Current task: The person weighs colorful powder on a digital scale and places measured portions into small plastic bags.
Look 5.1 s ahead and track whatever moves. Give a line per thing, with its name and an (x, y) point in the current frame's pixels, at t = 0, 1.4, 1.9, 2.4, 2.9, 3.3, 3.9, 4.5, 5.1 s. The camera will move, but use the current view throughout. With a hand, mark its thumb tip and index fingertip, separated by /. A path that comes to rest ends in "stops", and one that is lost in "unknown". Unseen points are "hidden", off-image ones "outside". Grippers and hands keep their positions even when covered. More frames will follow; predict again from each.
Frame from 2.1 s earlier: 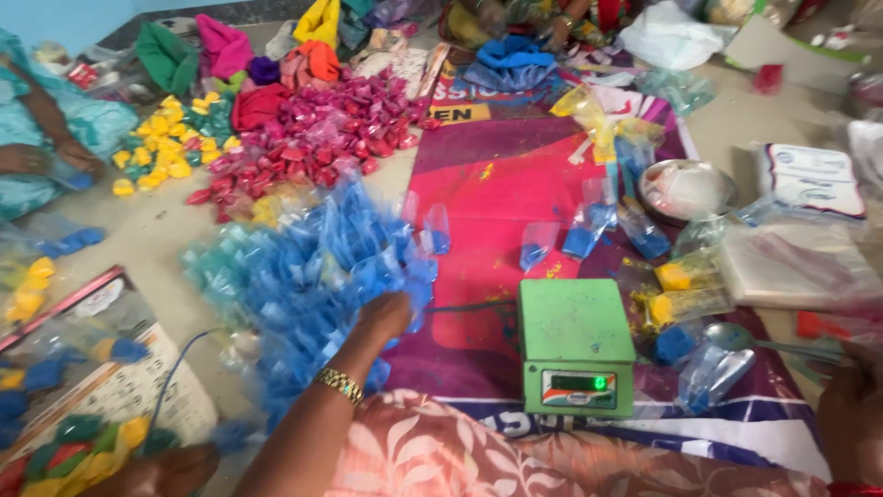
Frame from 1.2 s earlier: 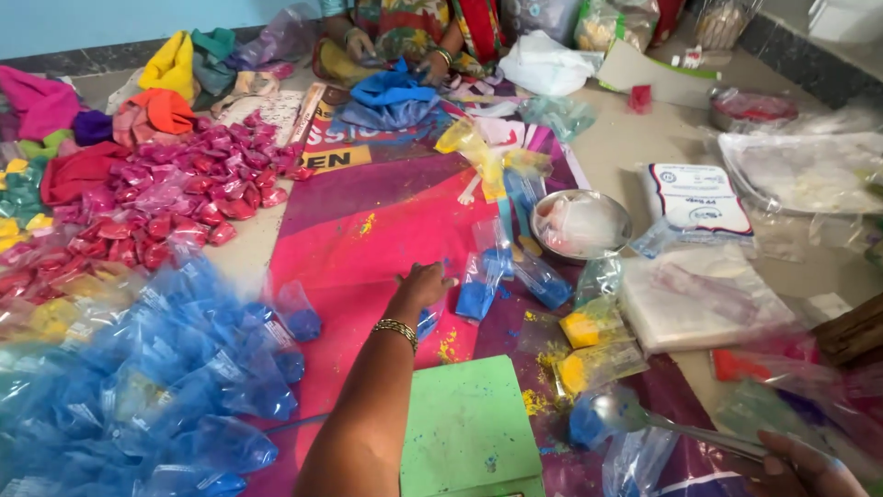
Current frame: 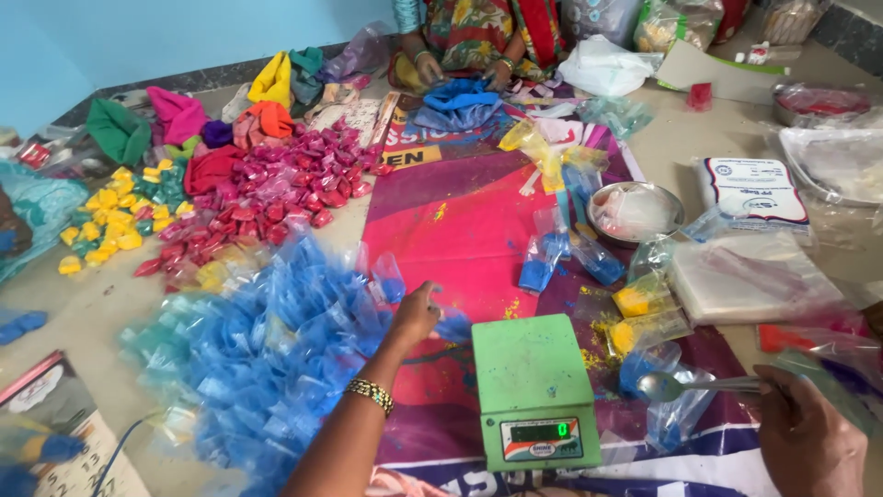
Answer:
metal spoon: (697, 385) (692, 394) (691, 390) (703, 388) (715, 382) (713, 375) (717, 343) (665, 353) (662, 356)
small bag of blue powder: (453, 326) (450, 382) (444, 390) (490, 340) (511, 346) (511, 345) (493, 351) stops
left hand: (438, 308)/(439, 288) (438, 363)/(445, 337) (435, 378)/(444, 350) (474, 321)/(483, 298) (510, 329)/(509, 295) (513, 334)/(514, 297) (636, 439)/(634, 412) (622, 410)/(607, 376) (625, 410)/(612, 380)
right hand: (765, 389)/(768, 376) (762, 389)/(755, 373) (761, 383)/(755, 368) (774, 383)/(769, 367) (789, 383)/(785, 365) (793, 380)/(787, 359) (769, 354)/(767, 339) (685, 350)/(678, 334) (689, 353)/(680, 335)

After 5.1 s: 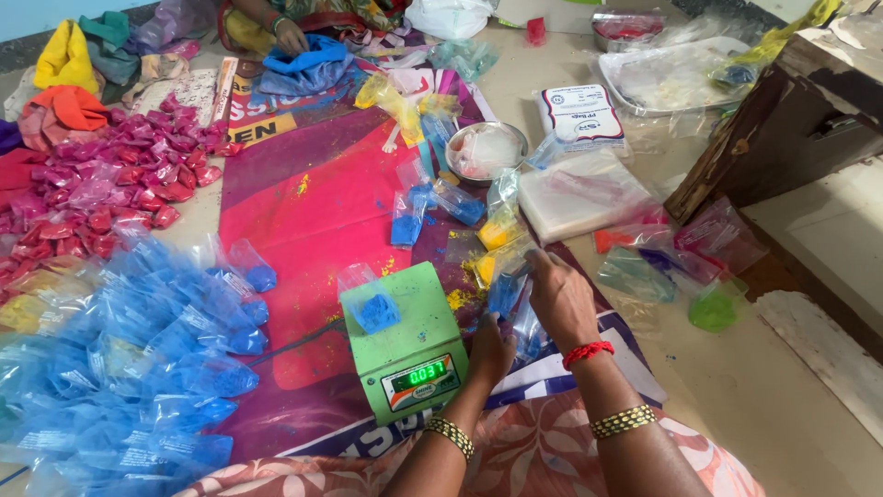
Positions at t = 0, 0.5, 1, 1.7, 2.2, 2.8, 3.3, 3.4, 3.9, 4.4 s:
metal spoon: (519, 280) (517, 287) (543, 278) (495, 286) (400, 286) (337, 322) (335, 330) (332, 323) (439, 271) (507, 263)
left hand: (509, 335)/(496, 312) (512, 335)/(497, 312) (513, 353)/(503, 332) (385, 403)/(381, 383) (385, 411)/(380, 390) (378, 411)/(372, 391) (378, 411)/(374, 392) (378, 410)/(374, 391) (378, 415)/(376, 396) (390, 408)/(388, 390)
right hand: (539, 271)/(530, 257) (540, 273)/(532, 266) (590, 267)/(583, 257) (574, 297)/(569, 285) (450, 276)/(444, 264) (368, 342)/(347, 323) (370, 342)/(353, 321) (368, 341)/(355, 322) (496, 279)/(493, 265) (533, 275)/(524, 259)

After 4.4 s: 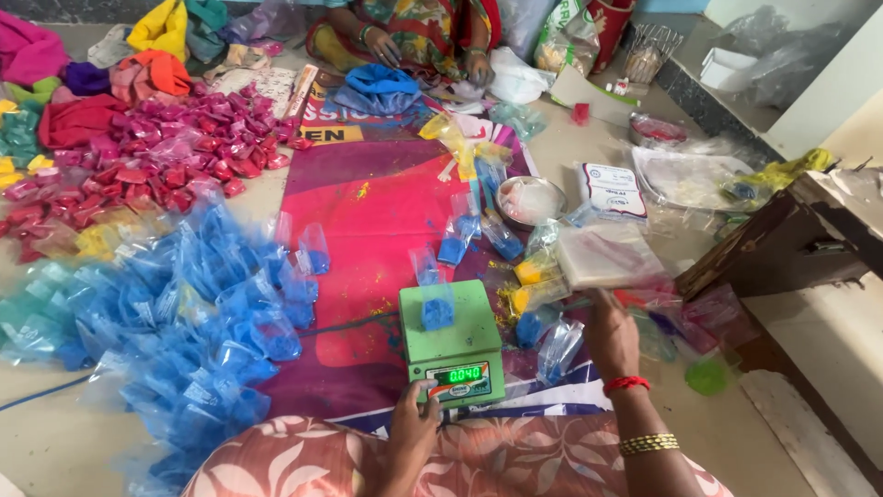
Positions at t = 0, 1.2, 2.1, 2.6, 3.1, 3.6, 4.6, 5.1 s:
metal spoon: (573, 291) (594, 322) (571, 321) (565, 325) (584, 329) (531, 300) (528, 287) (588, 326)
small bag of blue powder: (437, 311) (437, 311) (437, 311) (437, 311) (437, 311) (437, 311) (437, 311) (463, 313)
left hand: (435, 400)/(434, 384) (438, 404)/(435, 388) (438, 406)/(435, 391) (439, 407)/(437, 393) (441, 405)/(439, 391) (443, 406)/(442, 390) (445, 406)/(443, 390) (462, 311)/(448, 278)
right hand: (594, 305)/(589, 291) (644, 333)/(640, 326) (612, 324)/(606, 315) (594, 323)/(589, 316) (631, 338)/(627, 330) (591, 320)/(585, 309) (584, 314)/(583, 299) (653, 351)/(647, 345)

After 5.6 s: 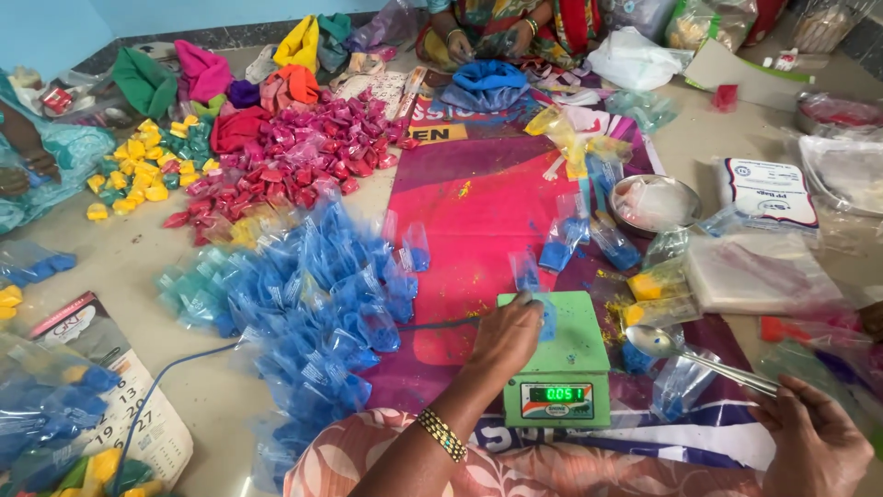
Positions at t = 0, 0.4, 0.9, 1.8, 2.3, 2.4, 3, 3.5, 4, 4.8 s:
metal spoon: (697, 359) (692, 360) (677, 367) (684, 366) (697, 368) (700, 368) (696, 365) (698, 364) (701, 357) (708, 372)
small bag of blue powder: (542, 318) (479, 290) (428, 258) stops
small bag of blue powder: (526, 276) (526, 276) (526, 276) (485, 247) (466, 345) (468, 343) (462, 346) (526, 301) (558, 315) (540, 310)
left hand: (537, 319)/(532, 316) (476, 248)/(476, 247) (495, 256)/(491, 248) (488, 238)/(489, 217) (471, 339)/(453, 300) (466, 329)/(451, 293) (464, 346)/(466, 311) (518, 283)/(529, 254) (553, 304)/(563, 264) (441, 328)/(440, 315)
right hand: (785, 395)/(780, 388) (784, 394)/(779, 388) (777, 406)/(770, 396) (776, 399)/(769, 392) (789, 394)/(781, 381) (790, 394)/(782, 381) (789, 389)/(782, 376) (791, 389)/(784, 375) (797, 390)/(789, 377) (801, 407)/(793, 394)

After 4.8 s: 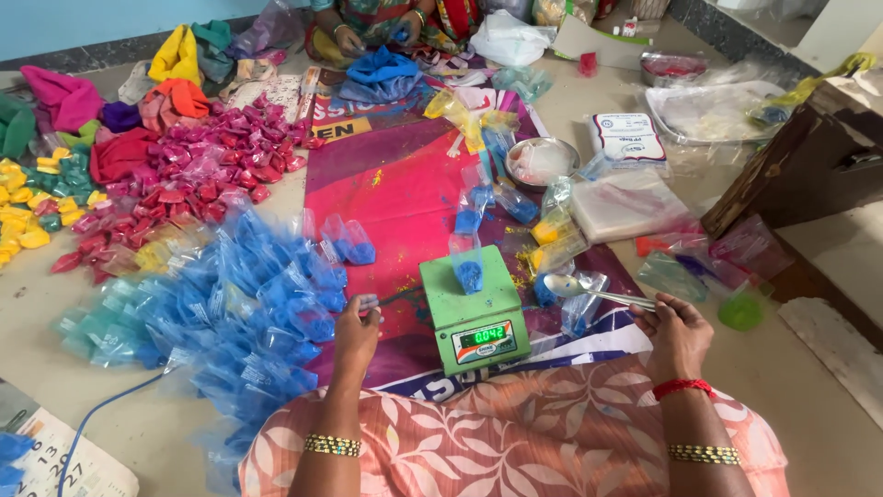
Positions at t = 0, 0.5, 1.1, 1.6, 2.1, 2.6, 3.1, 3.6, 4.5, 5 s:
metal spoon: (599, 294) (538, 233) (444, 259) (463, 261) (545, 258) (604, 277) (606, 279) (609, 277) (598, 336) (590, 350)
small bag of blue powder: (468, 271) (468, 271) (468, 271) (457, 291) (459, 282) (459, 282) (459, 282) (439, 272) (346, 270) (346, 270)
small bag of blue powder: (466, 220) (466, 220) (466, 220) (466, 220) (466, 220) (466, 220) (466, 220) (466, 220) (466, 220) (445, 227)
left hand: (376, 309)/(373, 298) (391, 316)/(389, 306) (437, 318)/(425, 293) (448, 321)/(431, 291) (437, 315)/(418, 287) (429, 316)/(417, 295) (444, 281)/(428, 257) (418, 251)/(421, 251) (458, 193)/(462, 184) (460, 201)/(455, 186)
right hand: (663, 303)/(657, 296) (601, 239)/(598, 228) (458, 247)/(451, 232) (502, 237)/(498, 230) (612, 263)/(606, 257) (673, 295)/(670, 290) (674, 298)/(670, 291) (674, 296)/(669, 294) (724, 352)/(717, 342) unknown

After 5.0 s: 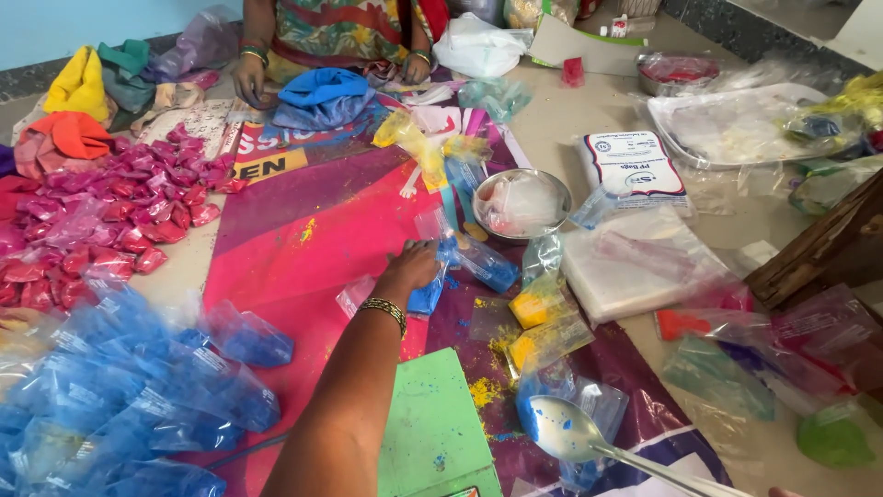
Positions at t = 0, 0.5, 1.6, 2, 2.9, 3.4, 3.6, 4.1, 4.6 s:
metal spoon: (622, 447) (611, 458) (654, 444) (645, 444) (625, 449) stops
small bag of blue powder: (425, 294) (420, 306) (338, 466) (315, 431) (334, 444) (333, 469) (325, 465) (430, 407) (428, 484)
left hand: (440, 263)/(434, 241) (438, 270)/(426, 259) (341, 433)/(323, 448) (312, 447)/(305, 436) (333, 464)/(335, 421) (340, 454)/(331, 455) (326, 440)/(316, 446) (419, 376)/(423, 368) (389, 489)/(383, 464)

